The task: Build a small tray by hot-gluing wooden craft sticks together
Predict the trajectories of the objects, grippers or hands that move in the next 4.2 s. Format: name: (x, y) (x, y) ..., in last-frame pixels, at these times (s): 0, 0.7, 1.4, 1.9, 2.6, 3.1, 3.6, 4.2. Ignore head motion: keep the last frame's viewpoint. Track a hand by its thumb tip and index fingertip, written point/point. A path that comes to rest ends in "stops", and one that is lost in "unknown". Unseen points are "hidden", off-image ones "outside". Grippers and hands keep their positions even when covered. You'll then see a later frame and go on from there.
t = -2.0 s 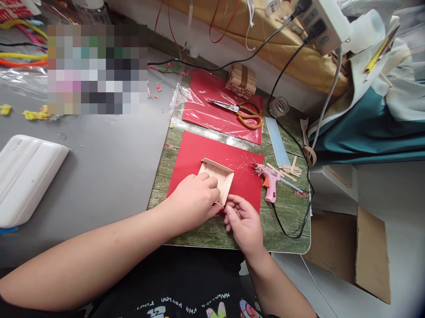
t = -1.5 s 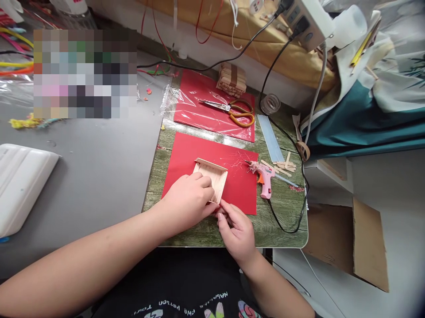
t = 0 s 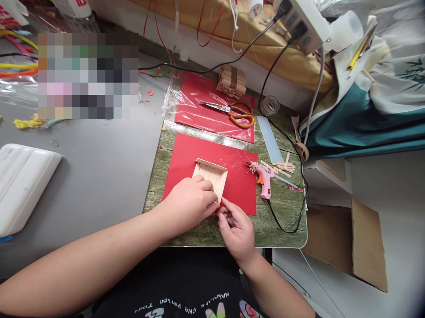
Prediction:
left hand: (218, 203)/(212, 206) (218, 202)/(211, 207) (222, 206)/(223, 183) (224, 205)/(228, 180) (222, 205)/(228, 179) (222, 205)/(228, 179) (221, 204)/(228, 180) (219, 201)/(217, 196)
right hand: (221, 216)/(220, 198) (219, 215)/(218, 200) (227, 196)/(226, 179) (226, 191)/(225, 176) (223, 186)/(226, 176) (224, 186)/(226, 176) (224, 187)/(226, 175) (222, 193)/(224, 179)

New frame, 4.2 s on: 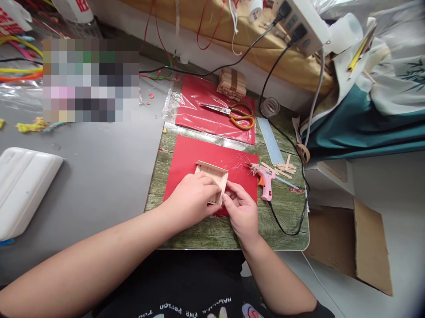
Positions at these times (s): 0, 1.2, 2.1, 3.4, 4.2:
left hand: (220, 204)/(218, 199) (221, 207)/(217, 203) (221, 208)/(217, 201) (212, 204)/(205, 171) (210, 198)/(197, 165)
right hand: (223, 195)/(225, 181) (228, 205)/(223, 190) (229, 204)/(223, 193) (230, 203)/(235, 184) (273, 186)/(262, 189)

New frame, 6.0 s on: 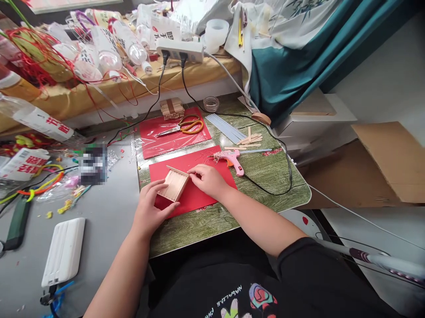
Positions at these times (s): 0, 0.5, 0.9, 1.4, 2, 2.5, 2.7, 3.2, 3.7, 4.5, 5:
left hand: (177, 202)/(168, 187) (175, 201)/(172, 203) (175, 201)/(173, 202) (175, 201)/(174, 202) (176, 201)/(174, 203) (176, 202)/(175, 203) (176, 201)/(175, 202) (176, 202)/(175, 203) (174, 203)/(172, 195) (168, 206)/(168, 207) (176, 201)/(177, 202)
right hand: (192, 175)/(187, 175) (191, 177)/(187, 179) (192, 177)/(188, 179) (192, 177)/(187, 179) (191, 177)/(187, 178) (190, 181)/(187, 179) (190, 181)/(187, 179) (193, 178)/(189, 179) (192, 176)/(190, 176) (239, 149)/(237, 148) (238, 148)/(238, 149)

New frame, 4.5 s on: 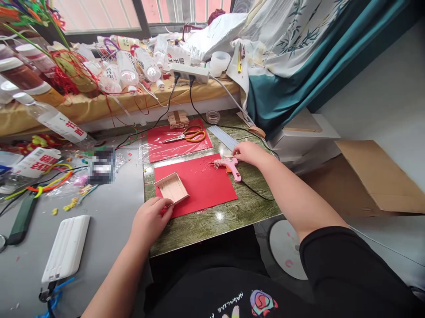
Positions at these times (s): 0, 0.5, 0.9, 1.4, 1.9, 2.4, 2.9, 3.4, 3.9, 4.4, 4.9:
left hand: (171, 206)/(171, 207) (179, 202)/(179, 202) (178, 204)/(176, 199) (175, 203)/(175, 206) (175, 201)/(176, 204) (172, 202)/(174, 205) (174, 203)/(176, 204) (174, 203)/(174, 207) (173, 205)/(173, 205) (169, 207)/(170, 209) (168, 207)/(169, 210)
right hand: (237, 157)/(235, 157) (236, 156)/(236, 157) (195, 189)/(195, 193) (194, 188)/(192, 185) (193, 189)/(192, 190) (192, 191)/(192, 192) stops

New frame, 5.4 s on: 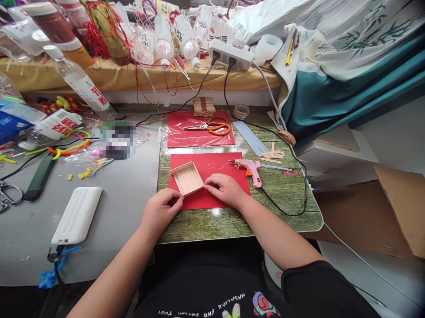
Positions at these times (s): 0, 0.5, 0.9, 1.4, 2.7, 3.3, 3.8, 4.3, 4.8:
pink hot glue gun: (252, 167) (252, 167) (252, 167) (253, 167) (253, 175) (236, 185) (232, 187) stops
wooden craft stick: (193, 192) (193, 192) (193, 192) (194, 191) (199, 187) (194, 179) stops
left hand: (181, 198)/(181, 201) (181, 198)/(181, 201) (181, 198)/(181, 201) (181, 198)/(180, 202) (190, 196)/(186, 201) (185, 190)/(183, 193) stops
right hand: (206, 187)/(206, 189) (206, 187)/(206, 189) (206, 187)/(206, 189) (250, 175)/(257, 180) (244, 181)/(242, 179) (223, 191)/(221, 183) (220, 190)/(224, 189) (220, 189)/(222, 188) (219, 190)/(219, 186)

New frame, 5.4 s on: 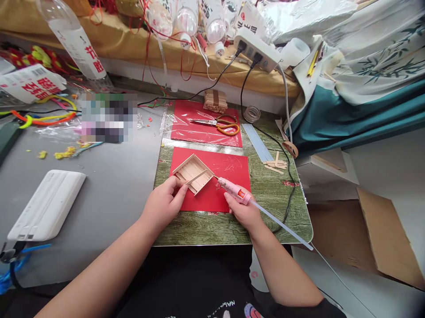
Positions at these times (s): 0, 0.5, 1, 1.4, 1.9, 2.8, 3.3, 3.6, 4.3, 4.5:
right hand: (224, 193)/(223, 188) (224, 194)/(222, 187) (224, 195)/(222, 187) (224, 195)/(223, 190) (224, 196)/(224, 192) (222, 198)/(224, 199) unknown

